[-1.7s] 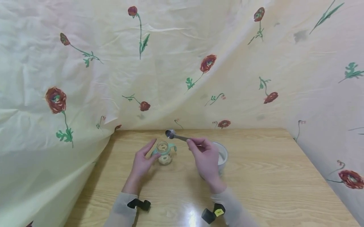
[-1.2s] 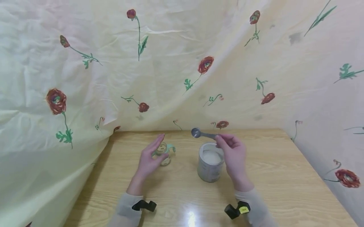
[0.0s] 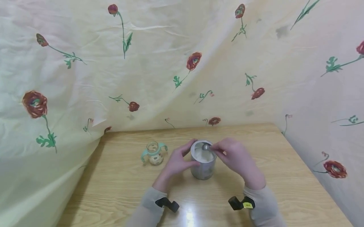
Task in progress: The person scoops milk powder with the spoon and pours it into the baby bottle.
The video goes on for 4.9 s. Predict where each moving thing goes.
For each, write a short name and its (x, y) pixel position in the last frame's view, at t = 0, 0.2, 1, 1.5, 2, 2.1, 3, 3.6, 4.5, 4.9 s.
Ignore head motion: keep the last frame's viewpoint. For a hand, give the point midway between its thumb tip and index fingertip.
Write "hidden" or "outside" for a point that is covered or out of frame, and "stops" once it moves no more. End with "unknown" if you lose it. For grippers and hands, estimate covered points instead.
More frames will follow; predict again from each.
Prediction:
metal measuring spoon: (210, 148) (209, 151) (209, 155) (207, 153) (207, 150) (207, 150) (206, 159) (205, 157) (213, 153) (212, 153)
right hand: (219, 150) (218, 153) (217, 155) (215, 153) (216, 152) (216, 152) (211, 158) (213, 150) (226, 145) (226, 145)

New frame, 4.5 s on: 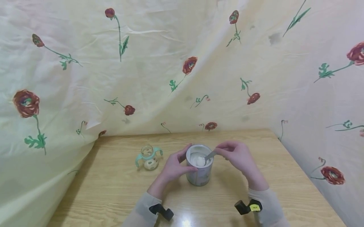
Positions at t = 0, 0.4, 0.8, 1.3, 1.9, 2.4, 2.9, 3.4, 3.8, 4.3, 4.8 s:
metal measuring spoon: (208, 157) (208, 157) (209, 154) (210, 153) (210, 152) (210, 150) (210, 150) (209, 151) (209, 150) (209, 148) (203, 146)
left hand: (200, 156) (200, 156) (200, 156) (200, 156) (200, 156) (200, 156) (200, 156) (200, 156) (200, 155) (193, 151) (168, 147)
right hand: (222, 149) (222, 149) (224, 146) (225, 145) (226, 144) (226, 144) (226, 144) (226, 143) (225, 143) (225, 142) (222, 143)

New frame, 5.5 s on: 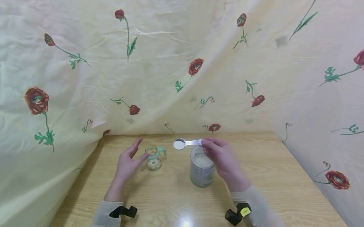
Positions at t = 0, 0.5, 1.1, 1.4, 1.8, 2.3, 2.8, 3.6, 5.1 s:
metal measuring spoon: (188, 143) (167, 144) (152, 148) (154, 148) (157, 147) (158, 148) (156, 150) stops
left hand: (151, 146) (149, 149) (155, 155) stops
right hand: (208, 142) (188, 143) (171, 148) (170, 148) (172, 147) (172, 147) (168, 151) (166, 153) (166, 153)

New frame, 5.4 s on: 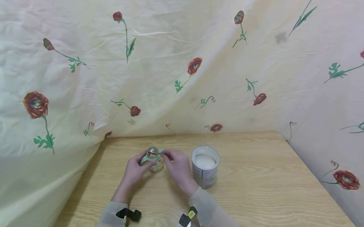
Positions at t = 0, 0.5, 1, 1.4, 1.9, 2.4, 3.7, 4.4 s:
metal measuring spoon: (158, 153) (158, 152) (159, 150) (156, 148) (163, 139) (186, 132) (212, 153) (206, 156)
right hand: (168, 154) (168, 153) (170, 151) (172, 148) (182, 140) (205, 133) (226, 148) (212, 156)

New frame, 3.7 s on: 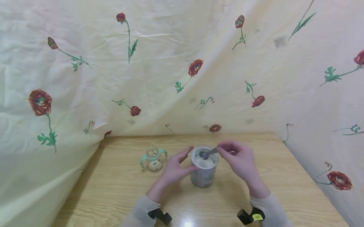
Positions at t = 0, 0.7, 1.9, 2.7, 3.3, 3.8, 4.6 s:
metal measuring spoon: (210, 153) (204, 156) (204, 161) (212, 157) (212, 156) stops
right hand: (224, 148) (211, 155) (210, 158) (229, 152) stops

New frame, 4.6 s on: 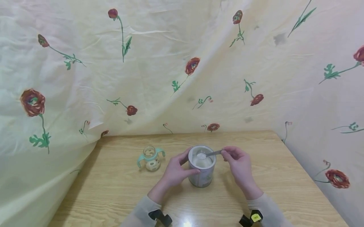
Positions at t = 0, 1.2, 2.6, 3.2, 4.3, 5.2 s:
metal measuring spoon: (210, 154) (210, 155) (210, 154) (207, 148) (183, 142) (153, 151)
left hand: (203, 158) (203, 160) (198, 159) (175, 154) (152, 153) (153, 156)
right hand: (228, 151) (228, 151) (228, 150) (227, 148) (204, 143) (173, 150)

